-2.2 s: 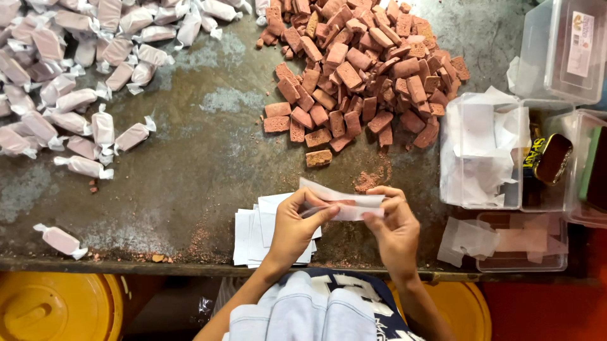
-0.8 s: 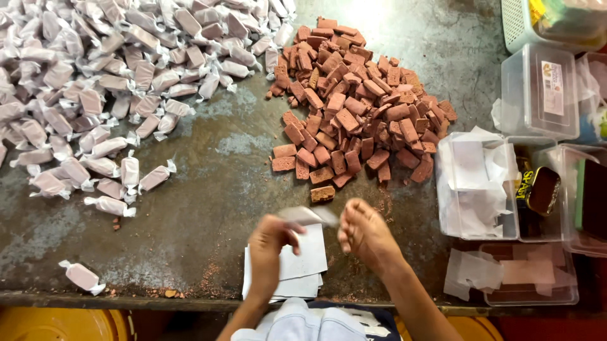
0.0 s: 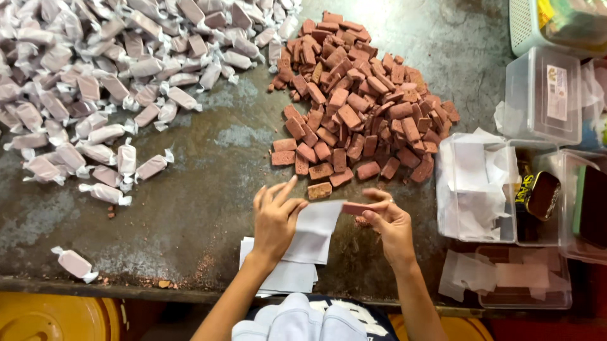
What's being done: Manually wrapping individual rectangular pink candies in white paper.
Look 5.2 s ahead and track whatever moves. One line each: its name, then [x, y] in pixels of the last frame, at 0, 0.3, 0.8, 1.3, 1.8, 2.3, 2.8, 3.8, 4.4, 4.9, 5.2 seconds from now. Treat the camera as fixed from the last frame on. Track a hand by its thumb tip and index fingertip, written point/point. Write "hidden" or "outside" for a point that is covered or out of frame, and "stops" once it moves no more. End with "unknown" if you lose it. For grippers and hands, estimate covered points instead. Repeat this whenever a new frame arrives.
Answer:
pink rectangular candy: [357, 208] [339, 215] [367, 199] [380, 205] [378, 202] [377, 200] [350, 231] [367, 203] [361, 218] [349, 220] [348, 218]
white wrapping paper: [313, 230] [323, 216] [331, 212] [357, 221] [350, 223] [348, 215] [331, 225] [339, 206] [344, 206] [350, 214] [349, 216]
left hand: [307, 204]/[303, 205] [328, 201]/[324, 202] [296, 191]/[304, 209] [339, 214]/[337, 188] [331, 216]/[333, 201] [328, 215]/[322, 215] [333, 220]/[332, 215] [307, 213]/[296, 206] [340, 209]/[334, 200] [342, 217]/[338, 209] [350, 214]/[349, 213]
right hand: [362, 209]/[365, 206] [347, 218]/[351, 214] [377, 201]/[378, 201] [389, 202]/[381, 208] [392, 204]/[390, 206] [389, 200]/[385, 202] [358, 224]/[358, 226] [378, 204]/[376, 206] [369, 216]/[375, 216] [356, 221]/[358, 205] [349, 221]/[351, 220]

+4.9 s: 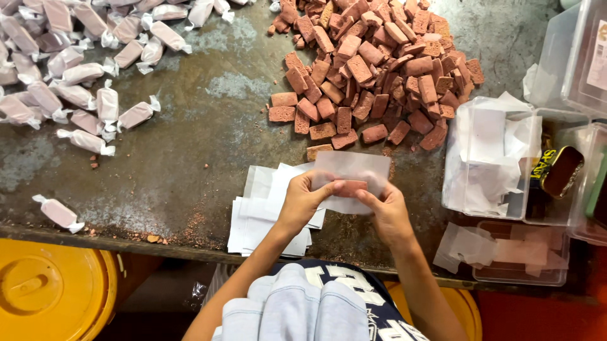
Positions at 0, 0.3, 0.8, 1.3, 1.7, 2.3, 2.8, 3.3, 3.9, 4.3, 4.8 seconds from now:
pink rectangular candy: [350, 188] [348, 186] [357, 188] [358, 187] [353, 190] [349, 195] [360, 198] [368, 192] [291, 143] hidden hidden
white wrapping paper: [351, 181] [350, 183] [356, 186] [356, 191] [357, 190] [350, 188] [360, 198] [368, 192] [291, 143] hidden hidden
tan-pink rectangular candy: [319, 152] [319, 152] [319, 152] [319, 152] [319, 152] [319, 152] [319, 152] [319, 152] [319, 152] [327, 155] [341, 170]
white wrapping paper: hidden hidden hidden hidden hidden hidden hidden hidden [314, 184] [294, 192] [293, 172]
left hand: [343, 184]/[339, 176] [352, 181]/[350, 181] [312, 169]/[308, 144] [328, 177]/[313, 132] [352, 196]/[341, 193] [352, 206]/[329, 158] [348, 202]/[354, 196] [353, 200]/[354, 196] [284, 172]/[285, 168] [264, 186]/[262, 186] [267, 175]/[266, 168]
right hand: [357, 190]/[361, 172] [350, 188]/[352, 187] [363, 190]/[362, 180] [364, 188]/[366, 181] [362, 201]/[358, 177] [360, 198]/[378, 161] [367, 202]/[372, 195] [388, 182]/[388, 186] [348, 167]/[352, 166] [338, 164]/[335, 151] [347, 175]/[349, 166]

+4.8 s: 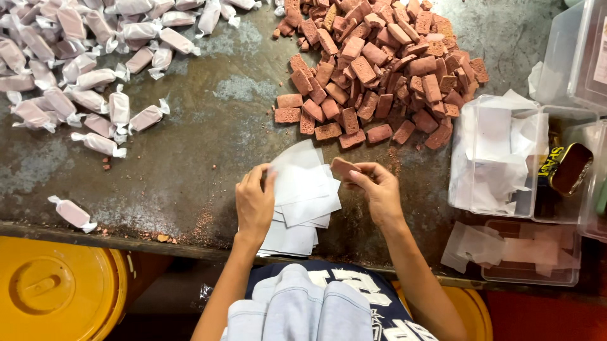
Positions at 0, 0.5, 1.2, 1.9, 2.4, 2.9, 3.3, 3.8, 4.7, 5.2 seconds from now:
tan-pink rectangular candy: [345, 169] [317, 184] [346, 198] [358, 193] [348, 194] [354, 203] [354, 207] [350, 211] [331, 216] hidden
white wrapping paper: [298, 170] [306, 177] [348, 201] [354, 191] [352, 191] [361, 203] [355, 207] [352, 211] [335, 216] hidden
left hand: [272, 174]/[271, 167] [289, 175]/[289, 183] [335, 200]/[321, 165] [306, 176]/[302, 149] [347, 201]/[338, 190] [345, 211]/[344, 208] [347, 220]/[351, 200] [339, 214]/[330, 220] [327, 226]/[327, 216] [273, 175]/[255, 154]
right hand: [352, 174]/[354, 165] [327, 185]/[327, 176] [371, 204]/[350, 166] [366, 197]/[370, 191] [389, 207]/[393, 163] [365, 215]/[369, 201] [377, 198]/[370, 200] [371, 201]/[385, 206] [351, 203]/[360, 203] [352, 137]/[365, 122]

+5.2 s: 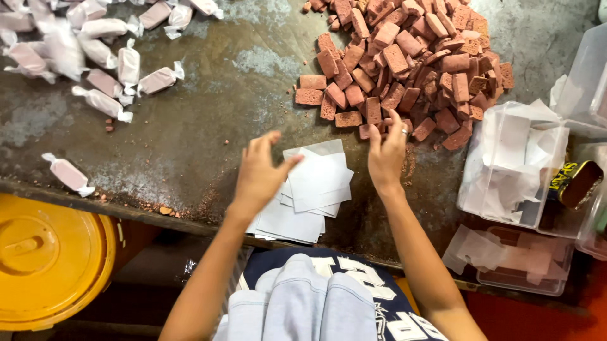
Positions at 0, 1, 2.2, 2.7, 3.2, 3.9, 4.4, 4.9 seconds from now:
pink rectangular candy: hidden [370, 179] [371, 184] [374, 198] [369, 201] hidden hidden hidden
white wrapping paper: [318, 174] [357, 177] [373, 178] [374, 198] [369, 201] hidden hidden hidden
pink rectangular candy: [403, 127] [403, 127] [403, 127] [403, 127] [403, 127] [400, 149] [380, 157] [381, 161]
white wrapping paper: hidden hidden hidden [341, 156] [341, 156] [332, 156] [337, 162] [330, 169]
left hand: [291, 157]/[274, 133] [362, 174]/[353, 145] [375, 185]/[362, 162] [359, 203]/[370, 186] [362, 211]/[354, 212] [313, 156]/[309, 154] [324, 152]/[315, 155] [318, 148]/[318, 149]
right hand: [374, 128]/[390, 114] [382, 189]/[387, 149] [375, 196]/[403, 160] [386, 198]/[383, 201] [372, 187]/[380, 191] [385, 153]/[411, 136] [387, 163]/[394, 152] [392, 165]/[395, 160]

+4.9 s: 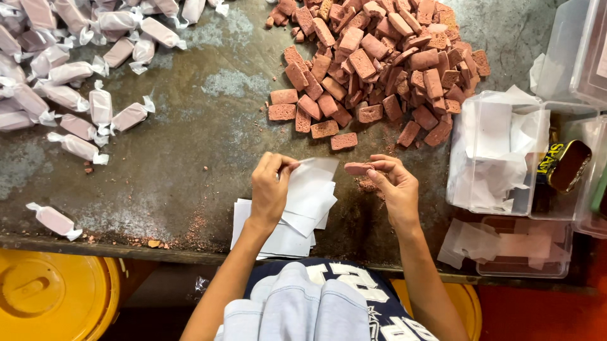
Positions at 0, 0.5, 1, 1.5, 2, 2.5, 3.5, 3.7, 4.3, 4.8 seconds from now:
pink rectangular candy: [358, 169] [355, 172] [339, 181] [341, 184] [346, 179] [359, 181] [353, 196] [355, 203] [354, 205] [264, 102]
white wrapping paper: [309, 182] [314, 164] [342, 179] [340, 184] [348, 175] [356, 178] [354, 191] [355, 202] [355, 203] [265, 101]
left hand: [293, 163]/[294, 164] [299, 161]/[304, 163] [348, 185]/[330, 152] [344, 182]/[322, 162] [341, 180]/[329, 152] [308, 172]/[301, 139] [348, 198]/[349, 187] [349, 210]/[354, 194] [337, 210]/[340, 208] [270, 167]/[276, 153]
right hand: [371, 170]/[374, 165] [368, 173]/[368, 169] [353, 187]/[373, 167] [356, 186]/[371, 185] [351, 188]/[355, 170] [363, 183]/[361, 170] [354, 199]/[376, 161] [361, 201]/[367, 197] [373, 193]/[382, 198] [363, 165]/[360, 164]

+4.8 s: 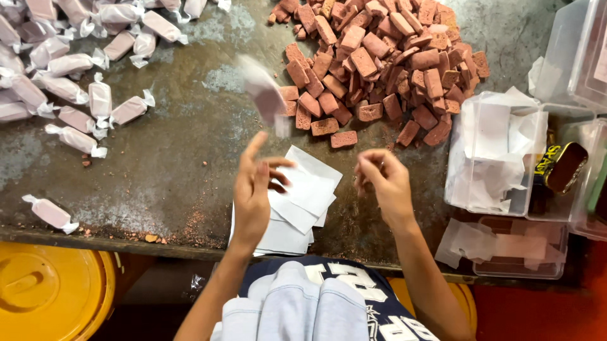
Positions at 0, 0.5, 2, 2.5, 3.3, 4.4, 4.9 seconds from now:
pink rectangular candy: [343, 139] [365, 156] [335, 183] [330, 186] [341, 189] [348, 199] [339, 204]
white wrapping paper: [311, 174] [311, 174] [326, 172] [333, 189] [344, 186] [348, 199] [339, 204]
left hand: [271, 162]/[277, 149] [294, 171]/[277, 163] [303, 177]/[300, 179] [323, 189]/[304, 159] [332, 184]/[323, 179] [335, 208]/[339, 195] [315, 204]/[313, 218]
right hand: [363, 163]/[360, 162] [372, 161]/[372, 157] [348, 183]/[349, 178] [335, 190]/[342, 172] [347, 197]/[377, 154] [365, 191]/[368, 193] [348, 190]/[352, 189]

